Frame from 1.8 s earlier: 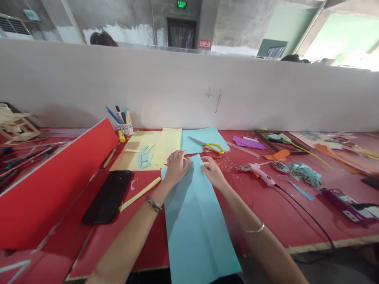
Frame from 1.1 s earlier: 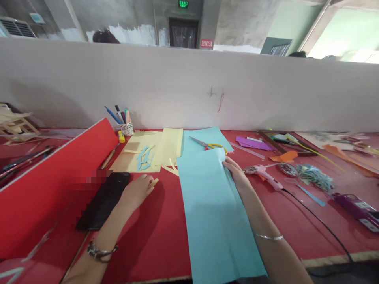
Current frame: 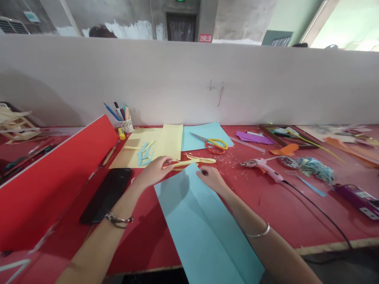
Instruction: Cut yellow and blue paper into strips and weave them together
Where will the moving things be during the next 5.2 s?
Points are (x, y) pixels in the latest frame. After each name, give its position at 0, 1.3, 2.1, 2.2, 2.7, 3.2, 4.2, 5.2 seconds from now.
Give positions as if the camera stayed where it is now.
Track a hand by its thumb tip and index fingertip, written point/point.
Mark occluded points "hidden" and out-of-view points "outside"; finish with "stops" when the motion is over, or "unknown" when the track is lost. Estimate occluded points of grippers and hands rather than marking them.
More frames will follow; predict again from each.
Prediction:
large blue paper sheet: (204, 227) (207, 243) (204, 241) (204, 240) (203, 239) (203, 240) (204, 237) (201, 234)
folded yellow paper strip: (179, 166) (168, 173) stops
left hand: (174, 165)/(177, 162) (190, 169)/(188, 177) (190, 168)/(187, 176) (190, 168)/(187, 176) (189, 167)/(188, 175) (190, 167)/(187, 176) (191, 170)/(189, 174) (187, 168)/(185, 171)
right hand: (197, 173)/(203, 177) (190, 168)/(196, 175) (191, 168)/(197, 175) (192, 169)/(198, 175) (191, 167)/(194, 175) (190, 170)/(196, 178) (189, 172)/(190, 182) (190, 172)/(192, 183)

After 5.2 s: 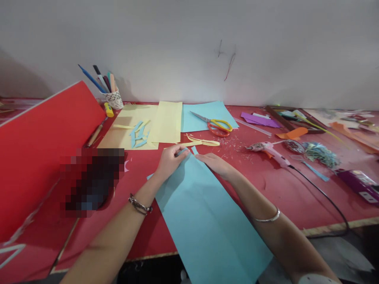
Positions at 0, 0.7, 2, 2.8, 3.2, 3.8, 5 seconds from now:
large blue paper sheet: (206, 221) (202, 218) (202, 212) (210, 227) stops
torn blue paper strip: (195, 151) (199, 155) (197, 150) (189, 181) (183, 178) (187, 177) (195, 176)
left hand: (189, 151)/(187, 155) (186, 148)/(184, 153) (178, 143)/(179, 144) (176, 198)/(184, 187) (181, 204)/(186, 195) (182, 204)/(187, 192) (182, 202)/(186, 188)
right hand: (194, 156)/(195, 167) (196, 160)/(201, 169) (195, 155)/(197, 165) (201, 185)/(204, 187) (188, 182)/(192, 184) (192, 179)/(197, 182) (201, 184)/(209, 185)

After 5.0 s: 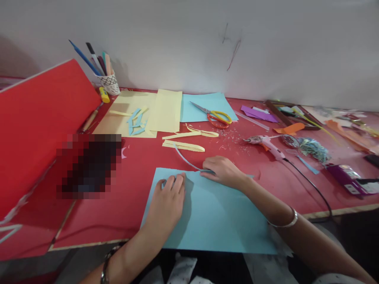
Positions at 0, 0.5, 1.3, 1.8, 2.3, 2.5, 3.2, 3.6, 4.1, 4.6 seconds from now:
torn blue paper strip: (192, 165) (190, 165) (192, 165) (193, 164) (195, 161) (196, 164) (198, 162) stops
right hand: (199, 172)/(206, 174) (202, 170)/(210, 173) (208, 169)/(214, 173) (212, 171)/(218, 176) (215, 170)/(221, 176) (216, 174)/(223, 177) (219, 170)/(228, 176) (221, 171)/(232, 177) (224, 173)/(233, 178) (226, 174)/(235, 179)

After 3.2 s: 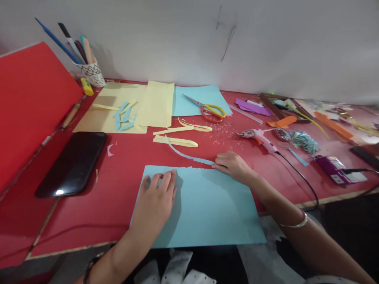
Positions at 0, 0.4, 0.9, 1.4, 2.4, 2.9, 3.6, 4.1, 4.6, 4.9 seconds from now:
large blue paper sheet: (195, 206) (195, 206) (195, 207) (194, 207) (193, 208) (192, 208) (192, 209) (193, 208) (184, 194) (183, 194)
torn blue paper strip: (192, 158) (192, 158) (193, 157) (194, 156) (196, 154) (198, 152) (201, 153) (202, 149) (210, 154) (224, 152)
left hand: (171, 186)/(175, 172) (169, 186)/(174, 172) (168, 186)/(173, 173) (169, 187)/(173, 172) (167, 187)/(173, 173) (168, 186)/(173, 172) (167, 186)/(173, 173) (167, 186)/(172, 173) (157, 177)/(161, 165) (179, 170)/(177, 137)
right hand: (212, 165)/(222, 171) (215, 166)/(226, 172) (217, 168)/(227, 173) (219, 169)/(229, 173) (226, 170)/(236, 173) (229, 167)/(237, 173) (234, 167)/(240, 174) (236, 168)/(242, 173) (248, 160)/(244, 165) (267, 142)/(262, 152)

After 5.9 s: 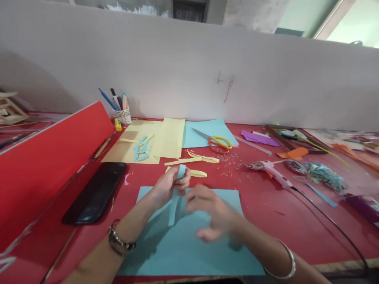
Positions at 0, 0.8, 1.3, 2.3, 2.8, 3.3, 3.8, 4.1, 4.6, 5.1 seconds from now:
torn blue paper strip: (179, 180) (195, 171) (195, 182) (195, 180) (194, 182) (194, 182) (195, 180) (194, 179) (191, 172) (191, 165)
left hand: (185, 168)/(186, 176) (187, 173)/(180, 185) (194, 184)/(193, 192) (193, 181)/(193, 183) (193, 182)/(193, 191) (193, 181)/(190, 191) (192, 178)/(191, 186) (188, 174)/(187, 183) (176, 165)/(176, 170) (169, 161)/(170, 164)
right hand: (190, 226)/(188, 208) (217, 169)/(216, 163) (202, 181)/(201, 188) (200, 181)/(203, 188) (199, 182)/(202, 189) (199, 182)/(201, 187) (201, 181)/(201, 186) (199, 183)/(203, 187) (204, 175)/(208, 188) (212, 165)/(213, 173)

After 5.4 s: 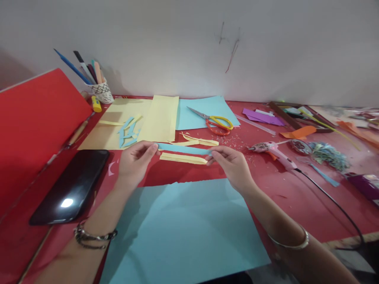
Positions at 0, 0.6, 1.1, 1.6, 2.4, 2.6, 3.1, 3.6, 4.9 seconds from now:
large blue paper sheet: (184, 229) (184, 229) (184, 229) (184, 229) (184, 229) (184, 229) (184, 229) (184, 229) (186, 156)
torn blue paper strip: (184, 150) (190, 172) (190, 165) (187, 159) (185, 150) (184, 150) (186, 149) (191, 149) hidden
left hand: (156, 145)/(158, 151) (185, 170)/(186, 176) (176, 161)/(178, 166) (167, 154)/(169, 159) (157, 146)/(159, 151) (157, 145)/(158, 151) (158, 145)/(161, 151) (162, 151)/(165, 149) (224, 243)/(227, 200)
right hand: (212, 151)/(209, 153) (195, 172)/(188, 168) (197, 170)/(200, 176) (204, 162)/(207, 170) (211, 153)/(212, 161) (211, 152)/(215, 163) (215, 151)/(216, 162) (209, 158)/(214, 168) (218, 181)/(222, 176)

